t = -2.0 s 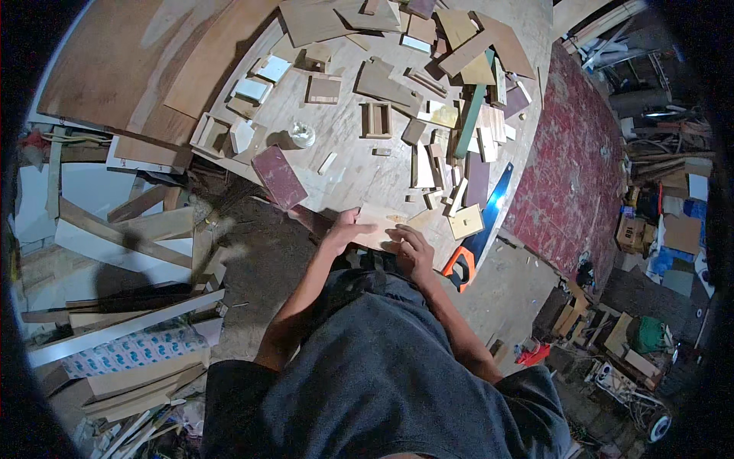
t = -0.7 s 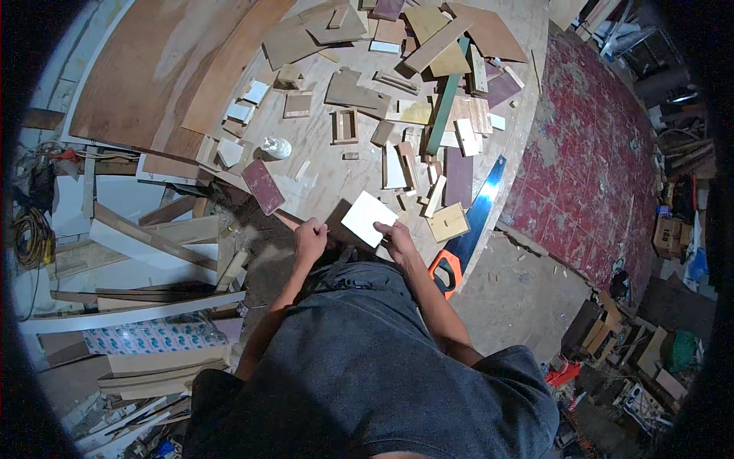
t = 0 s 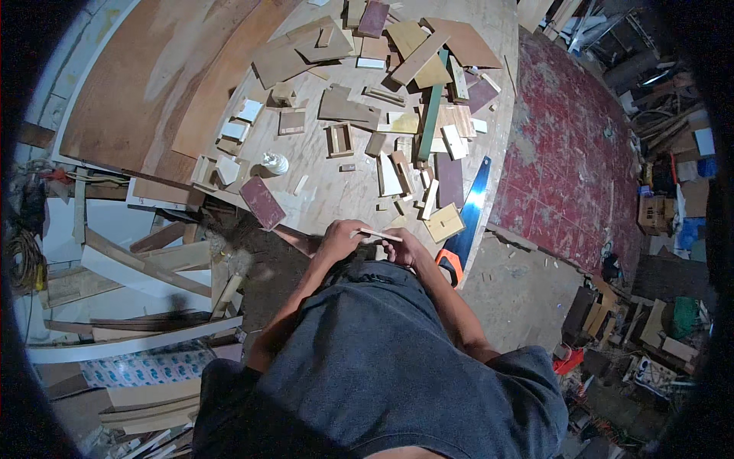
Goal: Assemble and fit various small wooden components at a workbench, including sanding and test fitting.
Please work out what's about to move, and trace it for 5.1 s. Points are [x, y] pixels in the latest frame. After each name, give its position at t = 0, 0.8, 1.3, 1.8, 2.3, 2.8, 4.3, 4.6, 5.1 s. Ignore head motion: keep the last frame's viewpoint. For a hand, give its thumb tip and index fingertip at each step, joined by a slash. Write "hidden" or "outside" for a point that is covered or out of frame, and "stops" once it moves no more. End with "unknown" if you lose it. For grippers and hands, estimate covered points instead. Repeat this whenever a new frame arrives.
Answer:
square board with one white face: [380, 235] [395, 217] [343, 218] [341, 219] [327, 221] [335, 209] [331, 199] stops
wooden block joined to a stick: [403, 172] [403, 172] [403, 172] [403, 164] [412, 179] [415, 194] [371, 243] [372, 232] [390, 237]
left hand: [366, 235]/[370, 223] [341, 222]/[350, 230] [339, 216]/[342, 212] [328, 218]/[332, 211] [322, 219]/[322, 213] [333, 208]/[327, 201] [361, 248]/[359, 243] [361, 239]/[363, 228] [334, 152]/[329, 155]
right hand: [390, 226]/[381, 238] [406, 217]/[404, 224] [370, 242]/[367, 229] [400, 170]/[409, 163] [430, 169]/[427, 174] [424, 186]/[409, 192] [371, 254]/[386, 256] [372, 243]/[388, 246] [389, 251]/[395, 253]

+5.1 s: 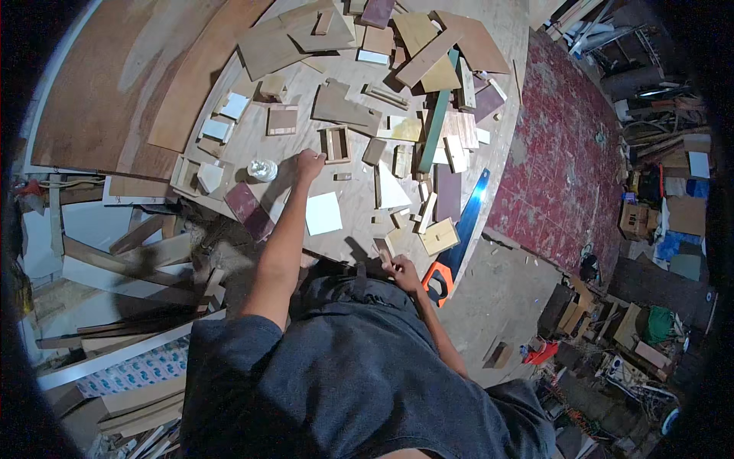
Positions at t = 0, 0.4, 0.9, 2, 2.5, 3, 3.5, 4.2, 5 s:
wooden block joined to a stick: [384, 250] [395, 242] [397, 214] [413, 210] [414, 220] [412, 218] [421, 221] [416, 222] [395, 227]
small open wooden box: [335, 145] [340, 146] [349, 170] [352, 227] [337, 215] [318, 167] [319, 156] [308, 160] [318, 163]
left hand: [328, 155]/[321, 157] [341, 149]/[329, 152] [343, 173]/[340, 173] [347, 228]/[342, 214] [333, 212]/[331, 211] [317, 165]/[317, 174] [321, 154]/[318, 160] [318, 160]/[309, 165] [369, 207]/[371, 204]
right hand: [383, 265]/[388, 266] [387, 262]/[390, 267] [395, 234]/[404, 235] [398, 228]/[393, 218] [421, 227]/[404, 231] [421, 228]/[405, 240] [425, 238]/[412, 243] [400, 240]/[401, 247] [383, 243]/[388, 239]

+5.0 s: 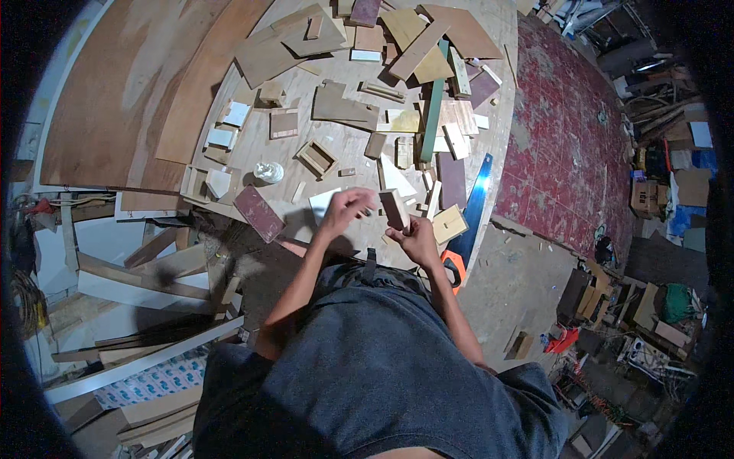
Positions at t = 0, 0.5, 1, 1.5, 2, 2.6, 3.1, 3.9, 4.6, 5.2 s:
wooden block joined to a stick: [395, 212] [377, 218] [378, 221] [369, 216] [361, 219] [363, 224] [373, 238] [424, 238] [427, 228] [407, 217]
left hand: [368, 196]/[370, 194] [378, 213]/[377, 209] [375, 213]/[378, 212] [357, 210]/[367, 200] [358, 221]/[356, 204] [361, 219]/[360, 210] [375, 233]/[373, 230] [384, 220]/[380, 206] [389, 210]/[388, 205] [391, 214]/[390, 207]
right hand: [386, 230]/[391, 226] [372, 237]/[378, 244] [376, 243]/[376, 250] [369, 240]/[372, 233] [368, 243]/[375, 245] [367, 248]/[376, 255] [374, 258]/[375, 258] [418, 252]/[414, 256] [412, 244]/[418, 248] [417, 228]/[408, 240]

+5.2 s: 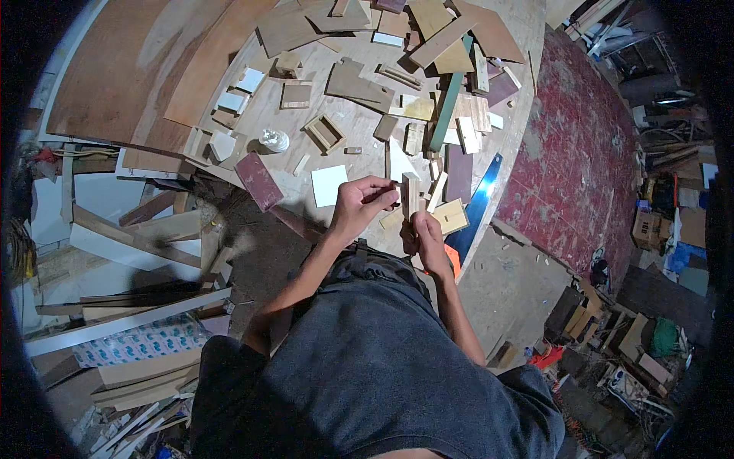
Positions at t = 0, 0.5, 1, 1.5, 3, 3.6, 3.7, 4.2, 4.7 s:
right hand: [419, 212]/[408, 224] [418, 209]/[405, 225] [410, 210]/[400, 220] [415, 209]/[403, 219] [397, 228]/[400, 233] [386, 240]/[402, 236] [386, 240]/[400, 236] [386, 236]/[397, 230] [397, 218]/[387, 215]

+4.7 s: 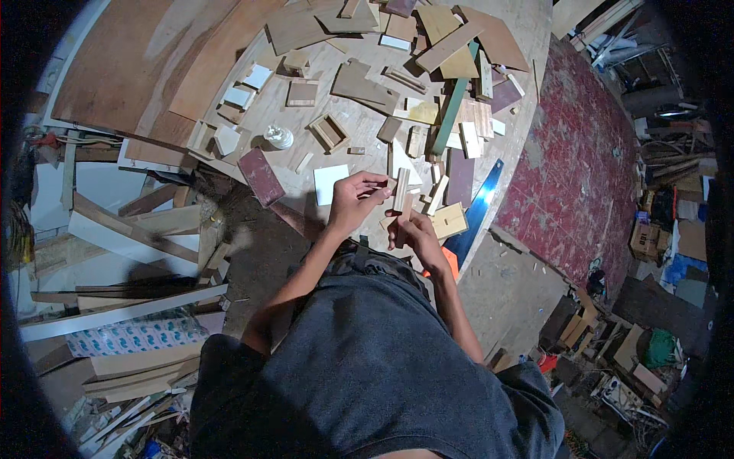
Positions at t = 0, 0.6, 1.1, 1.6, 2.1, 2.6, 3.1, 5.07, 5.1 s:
wooden block joined to a stick: [403, 196] [399, 201] [382, 209] [381, 210] [385, 201] [391, 206] [398, 193] [405, 204] [405, 204]
tiny wooden peg: [391, 185] [389, 188] [370, 208] [368, 220] [362, 210] [373, 211] [382, 211] hidden hidden
left hand: [387, 190]/[386, 180] [384, 196]/[383, 186] [373, 216]/[373, 183] [374, 232]/[369, 201] [367, 219]/[363, 192] [363, 211]/[372, 201] [377, 204]/[387, 216] [392, 213]/[389, 217] [393, 212]/[389, 216]
right hand: [399, 217]/[389, 214] [394, 223]/[384, 223] [385, 239]/[395, 225] [399, 229]/[403, 207] [402, 225]/[405, 189] [384, 226]/[389, 194] [393, 198]/[394, 199] [401, 211]/[400, 212] [401, 210]/[400, 211]

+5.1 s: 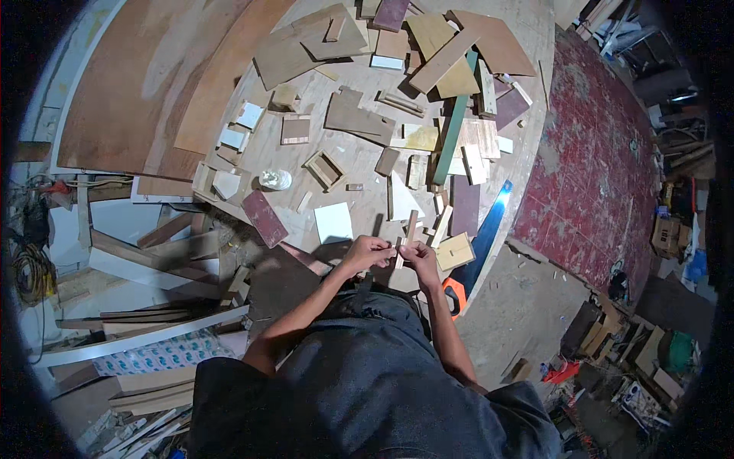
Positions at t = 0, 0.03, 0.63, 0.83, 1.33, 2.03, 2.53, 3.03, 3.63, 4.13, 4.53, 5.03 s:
wooden block joined to a stick: [405, 241] [406, 240] [397, 226] [397, 227] [389, 228] [382, 237] [375, 239] [375, 231] [379, 232] [376, 233] [377, 234] [384, 233]
left hand: [392, 252]/[390, 254] [393, 250]/[390, 253] [389, 241]/[387, 247] [388, 242]/[384, 248] [381, 246]/[376, 246] [381, 256]/[377, 251] [383, 262]/[382, 253] [381, 256]/[380, 247] [382, 257]/[380, 249] [386, 264]/[383, 256] stops
right hand: [401, 249]/[401, 249] [401, 247]/[401, 248] [395, 233]/[398, 237] [395, 234]/[397, 238] [390, 236]/[393, 237] [388, 232]/[388, 241] [390, 233]/[386, 241] [394, 227]/[384, 232] [400, 227]/[386, 234] [396, 231]/[390, 241] [398, 232]/[385, 238] [403, 234]/[381, 235]

